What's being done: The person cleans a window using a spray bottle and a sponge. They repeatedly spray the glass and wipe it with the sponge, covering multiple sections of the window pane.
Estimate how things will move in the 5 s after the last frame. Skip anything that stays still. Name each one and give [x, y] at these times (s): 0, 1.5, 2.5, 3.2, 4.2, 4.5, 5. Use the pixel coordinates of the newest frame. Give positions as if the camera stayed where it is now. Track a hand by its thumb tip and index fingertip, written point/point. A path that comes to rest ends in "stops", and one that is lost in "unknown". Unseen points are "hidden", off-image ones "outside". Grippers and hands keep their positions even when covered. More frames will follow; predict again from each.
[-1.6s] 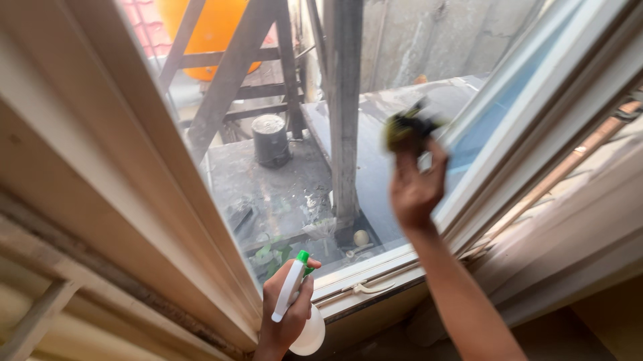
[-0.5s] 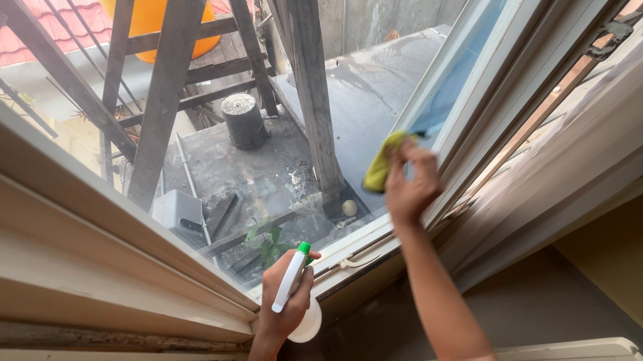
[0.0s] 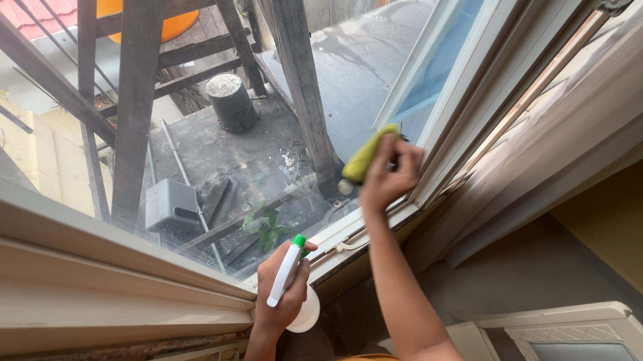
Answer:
white spray bottle with green nozzle: [294, 285] [297, 283] [299, 277] [307, 265] [308, 274] [303, 271] [278, 281]
yellow and black sponge cloth: [369, 153] [380, 169] [373, 158] [369, 161] [377, 175] [348, 202] [323, 205]
left hand: [305, 259]/[314, 247] [309, 259]/[320, 246] [312, 251]/[319, 240] [321, 240]/[320, 228] [320, 250]/[321, 242] [318, 250]/[318, 242] [292, 259]/[291, 251]
right hand: [387, 144]/[386, 151] [394, 162]/[396, 159] [359, 180]/[397, 150] [361, 178]/[396, 151] [379, 170]/[379, 163] [349, 193]/[347, 190] [324, 201]/[322, 197]

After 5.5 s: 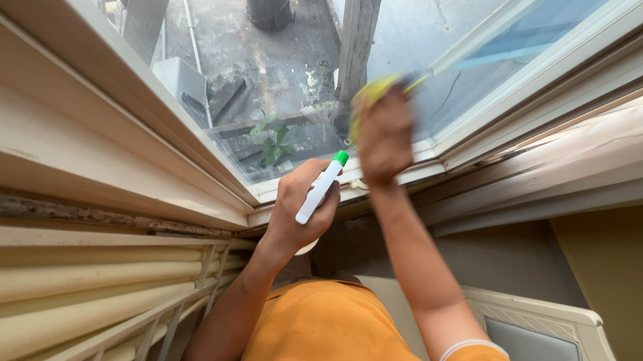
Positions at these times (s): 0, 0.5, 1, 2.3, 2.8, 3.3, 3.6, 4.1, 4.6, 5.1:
white spray bottle with green nozzle: [315, 201] [309, 211] [291, 233] [203, 338] [198, 345] [192, 355] outside [218, 357] [252, 356] outside
yellow and black sponge cloth: [377, 98] [433, 54] [487, 100] [377, 122] [302, 170] [264, 149] [357, 154] [320, 176] [320, 157] [316, 135]
left hand: [335, 184]/[337, 169] [327, 190]/[328, 176] [302, 206]/[295, 192] [216, 312]/[215, 297] [212, 322]/[213, 307] [204, 330]/[204, 317] [202, 340]/[203, 328] [228, 329]/[231, 317] [261, 333]/[265, 319] [257, 339]/[257, 326]
right hand: [381, 116]/[384, 104] [417, 73]/[426, 62] [507, 87]/[526, 81] [402, 108]/[398, 101] [292, 154]/[287, 150] [261, 148]/[250, 143] [349, 141]/[345, 131] [313, 175]/[306, 171] [316, 162]/[313, 159] [328, 153]/[319, 136]

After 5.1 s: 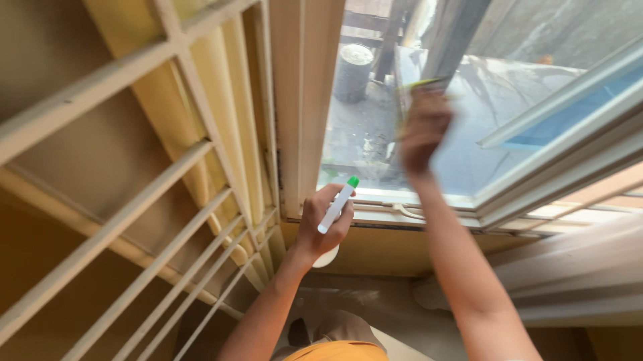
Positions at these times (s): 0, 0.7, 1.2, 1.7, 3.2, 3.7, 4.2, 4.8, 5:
white spray bottle with green nozzle: [332, 220] [365, 203] [377, 207] [372, 209] [433, 189] [406, 186] [367, 192] [359, 196] [360, 199]
yellow and black sponge cloth: [418, 98] [423, 102] [490, 105] [515, 135] [488, 123] [535, 118] [516, 157] [462, 161] [510, 137]
left hand: [348, 201]/[350, 193] [381, 187]/[386, 180] [393, 192]/[399, 186] [391, 192]/[397, 187] [454, 177]/[456, 170] [425, 172]/[428, 167] [385, 177]/[389, 174] [376, 181]/[379, 177] [378, 186]/[381, 181]
right hand: [421, 113]/[420, 99] [421, 122]/[419, 115] [484, 113]/[493, 107] [520, 132]/[533, 122] [482, 136]/[493, 123] [527, 127]/[550, 112] [511, 160]/[537, 148] [461, 158]/[477, 144] [504, 142]/[534, 134]

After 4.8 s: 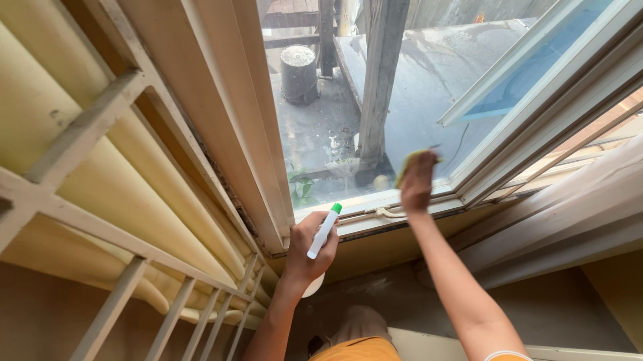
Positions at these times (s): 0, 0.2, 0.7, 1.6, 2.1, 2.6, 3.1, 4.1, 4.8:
white spray bottle with green nozzle: [320, 246] [322, 247] [327, 250] [347, 260] [366, 254] [386, 253] [379, 255] [364, 237] [342, 255]
yellow and black sponge cloth: [413, 165] [450, 132] [425, 162] [470, 130] [466, 138] [449, 169] [411, 165] [468, 133] [399, 112]
left hand: [333, 224]/[335, 217] [336, 228]/[338, 221] [341, 229]/[344, 225] [358, 234]/[357, 227] [376, 232]/[374, 222] [394, 233]/[391, 221] [385, 233]/[376, 211] [370, 215]/[365, 207] [345, 231]/[344, 223]
right hand: [411, 162]/[422, 147] [446, 138]/[471, 124] [423, 160]/[451, 150] [469, 140]/[481, 116] [471, 134]/[477, 130] [451, 162]/[453, 154] [418, 165]/[418, 159] [465, 134]/[476, 122] [398, 128]/[400, 123]

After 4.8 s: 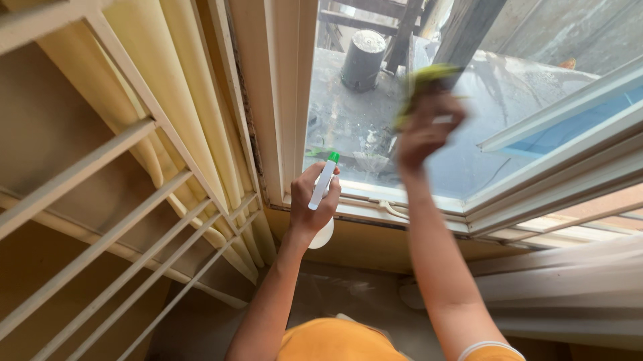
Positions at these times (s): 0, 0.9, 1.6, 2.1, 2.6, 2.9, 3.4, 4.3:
white spray bottle with green nozzle: [323, 199] [299, 200] [298, 205] [295, 210] [311, 215] [329, 217] [354, 225] [387, 222]
yellow and black sponge cloth: [426, 88] [369, 134] [347, 146] [425, 32] [500, 88] [394, 87] [574, 81] [519, 105]
left hand: [333, 178]/[335, 171] [311, 180]/[315, 174] [313, 185]/[315, 179] [310, 190]/[313, 185] [325, 198]/[330, 194] [345, 200]/[349, 196] [371, 207]/[375, 204] [403, 210]/[409, 207]
right hand: [420, 104]/[423, 99] [363, 141]/[366, 132] [348, 152]/[345, 146] [405, 61]/[412, 51] [508, 98]/[512, 81] [395, 105]/[398, 93] [556, 95]/[576, 83] [486, 118]/[522, 106]

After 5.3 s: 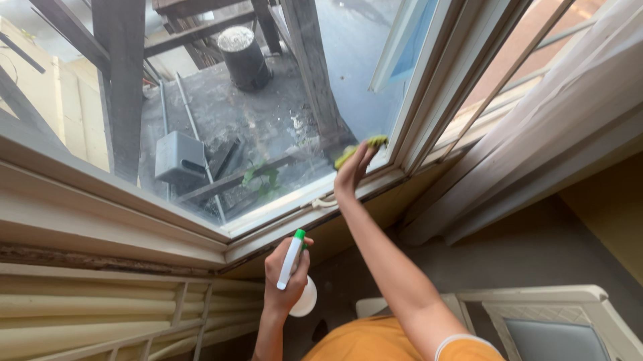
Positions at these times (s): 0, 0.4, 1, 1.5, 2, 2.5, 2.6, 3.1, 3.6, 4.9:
white spray bottle with green nozzle: [295, 274] [291, 278] [298, 278] [315, 266] [380, 221] [408, 91] [395, 79] [366, 71] [346, 73] [336, 80]
yellow and black sponge cloth: [360, 150] [373, 102] [386, 82] [412, 75] [439, 67] outside outside outside outside [432, 33]
left hand: [305, 251]/[309, 244] [300, 254]/[304, 246] [308, 255]/[312, 247] [328, 248]/[330, 241] [391, 213]/[401, 192] [433, 83]/[434, 68] [425, 66]/[422, 52] [407, 43]/[404, 42] [382, 53]/[381, 53] [373, 59]/[364, 53]
right hand: [365, 142]/[382, 135] [346, 122]/[384, 101] [367, 106]/[392, 85] [436, 83]/[446, 74] [443, 73]/[445, 63] outside [472, 5]/outside outside outside [425, 61]/[423, 39]

